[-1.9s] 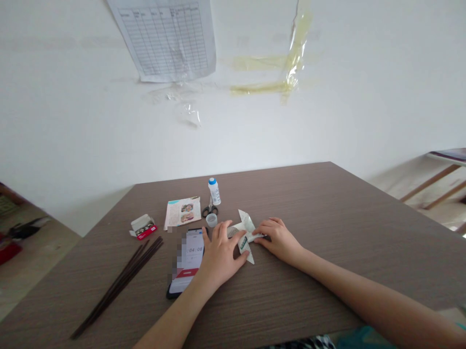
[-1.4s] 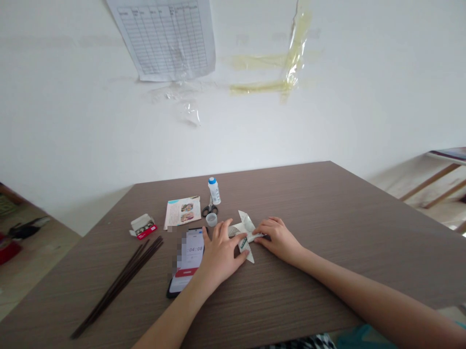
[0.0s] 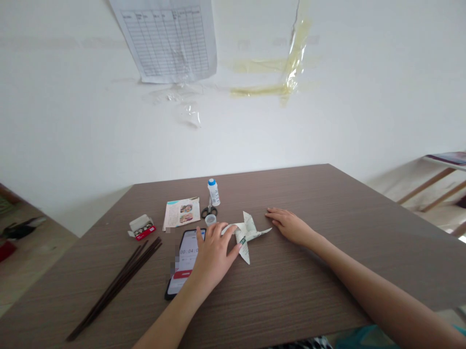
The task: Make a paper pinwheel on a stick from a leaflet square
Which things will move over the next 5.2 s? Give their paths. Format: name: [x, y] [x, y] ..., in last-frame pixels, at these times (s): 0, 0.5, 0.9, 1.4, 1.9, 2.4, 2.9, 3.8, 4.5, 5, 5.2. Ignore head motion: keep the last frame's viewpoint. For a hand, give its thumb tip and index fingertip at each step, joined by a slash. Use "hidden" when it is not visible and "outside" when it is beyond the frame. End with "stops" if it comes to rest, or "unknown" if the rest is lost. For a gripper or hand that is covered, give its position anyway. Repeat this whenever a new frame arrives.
left hand: [231, 243]/[237, 229] [235, 246]/[241, 236] [234, 248]/[241, 237] [235, 248]/[240, 238] [235, 248]/[241, 239] [236, 249]/[241, 239] [235, 250]/[242, 239] [238, 253]/[242, 239] stops
right hand: [272, 220]/[262, 217] [253, 234]/[244, 230] [249, 239]/[245, 236] [250, 238]/[245, 238] [249, 237]/[243, 237] [249, 233]/[245, 237] [251, 232]/[243, 232] [250, 233]/[244, 234] [250, 234]/[248, 237] [250, 231]/[246, 235] [249, 235]/[244, 236]

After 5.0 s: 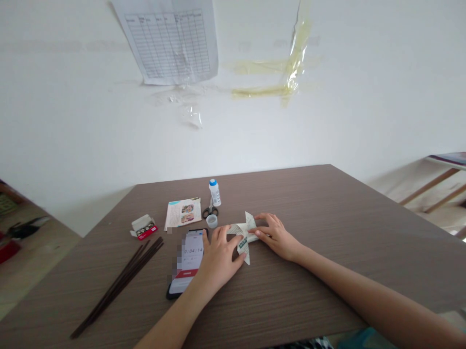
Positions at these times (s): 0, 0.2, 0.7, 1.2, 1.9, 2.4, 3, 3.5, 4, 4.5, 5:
left hand: [238, 253]/[242, 240] [239, 253]/[243, 239] [239, 253]/[242, 239] [238, 253]/[242, 239] [240, 254]/[243, 241] [239, 254]/[243, 239] [235, 249]/[240, 231] [207, 233]/[212, 222] [149, 215]/[151, 218] [149, 221]/[149, 226] [145, 223]/[147, 228]
right hand: [252, 231]/[247, 235] [250, 235]/[245, 236] [250, 240]/[243, 236] [251, 236]/[246, 235] [250, 239]/[245, 236] [252, 235]/[246, 231] [254, 235]/[248, 229] [262, 225]/[255, 220] [267, 225]/[258, 222] stops

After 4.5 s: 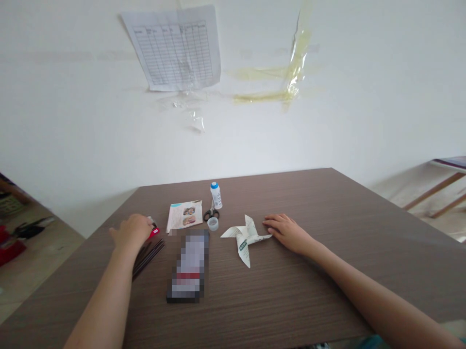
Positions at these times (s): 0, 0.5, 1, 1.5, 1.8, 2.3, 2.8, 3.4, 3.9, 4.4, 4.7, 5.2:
small metal thumbtack: hidden hidden hidden hidden hidden [245, 223] [250, 230] [253, 232] stops
left hand: [151, 223]/[151, 228] [148, 225]/[149, 230] [147, 223]/[152, 229] [151, 218]/[158, 225] [174, 209]/[178, 213] [241, 222]/[245, 226] [248, 230]/[250, 234] [251, 232]/[252, 236] [250, 233]/[252, 238] [252, 234]/[251, 238] [251, 235]/[250, 238] [249, 234]/[250, 236]
right hand: [267, 229]/[259, 226] [266, 229]/[259, 226] [267, 229]/[259, 226] [266, 230]/[258, 227] [266, 225]/[258, 224] [257, 231]/[255, 232] [253, 235]/[252, 236] [254, 235]/[254, 238] [258, 231]/[256, 236] [258, 233]/[254, 237] [257, 233]/[253, 236] [254, 235]/[252, 237]

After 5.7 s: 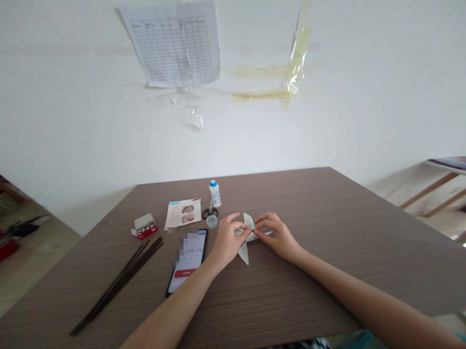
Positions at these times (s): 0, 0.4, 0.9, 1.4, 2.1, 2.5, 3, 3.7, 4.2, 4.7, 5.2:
left hand: [246, 230]/[249, 232] [238, 228]/[240, 226] [239, 231]/[241, 231] [240, 227]/[242, 224] [245, 234]/[247, 236] [249, 240]/[250, 237] stops
right hand: [253, 229]/[253, 233] [254, 228]/[255, 233] [253, 234]/[253, 235] [252, 231]/[254, 234] [254, 239]/[253, 240] [254, 239]/[253, 240] [254, 239]/[253, 240] [253, 237]/[253, 239] [253, 237]/[254, 239] [255, 238]/[250, 216] [254, 238]/[250, 212]

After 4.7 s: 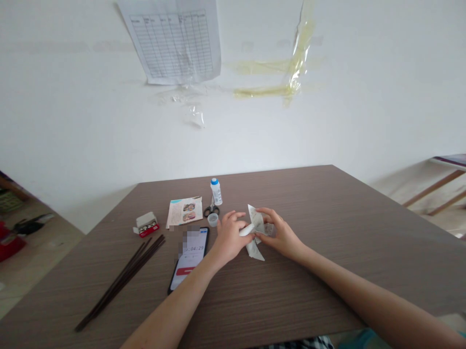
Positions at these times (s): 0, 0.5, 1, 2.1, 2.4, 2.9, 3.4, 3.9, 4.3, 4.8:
left hand: [252, 235]/[252, 234] [251, 235]/[251, 233] [250, 235]/[250, 235] [249, 235]/[251, 236] [248, 235]/[251, 235] [248, 236]/[250, 235] [248, 231]/[248, 231] [247, 234]/[247, 239] [244, 232]/[243, 238] [238, 229]/[239, 236]
right hand: [256, 236]/[252, 214] [255, 236]/[252, 210] [255, 237]/[251, 213] [255, 235]/[253, 216] [256, 234]/[253, 215] [255, 234]/[252, 220] [257, 234]/[253, 217] [259, 236]/[252, 214] [258, 234]/[253, 211] [260, 233]/[254, 227]

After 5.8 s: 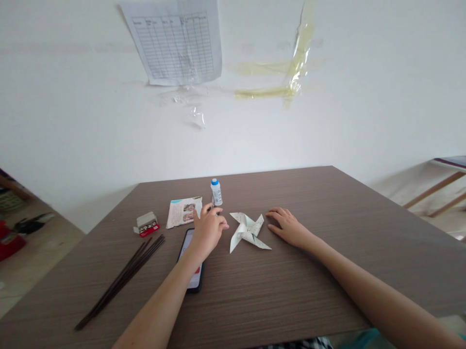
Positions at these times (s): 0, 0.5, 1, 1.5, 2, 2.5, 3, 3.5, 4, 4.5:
thin brown stick: hidden hidden hidden hidden [159, 250] [169, 244] [208, 268] [221, 248] stops
left hand: [221, 223]/[228, 229] [207, 231]/[214, 231] [154, 243]/[161, 245] unknown
right hand: [269, 225]/[263, 217] [268, 225]/[262, 217] [268, 224]/[262, 217] [268, 225]/[261, 217] [268, 225]/[261, 217] [268, 225]/[261, 217] [268, 225]/[262, 216] [268, 224]/[262, 217] [250, 225]/[249, 219] [248, 232]/[250, 228]

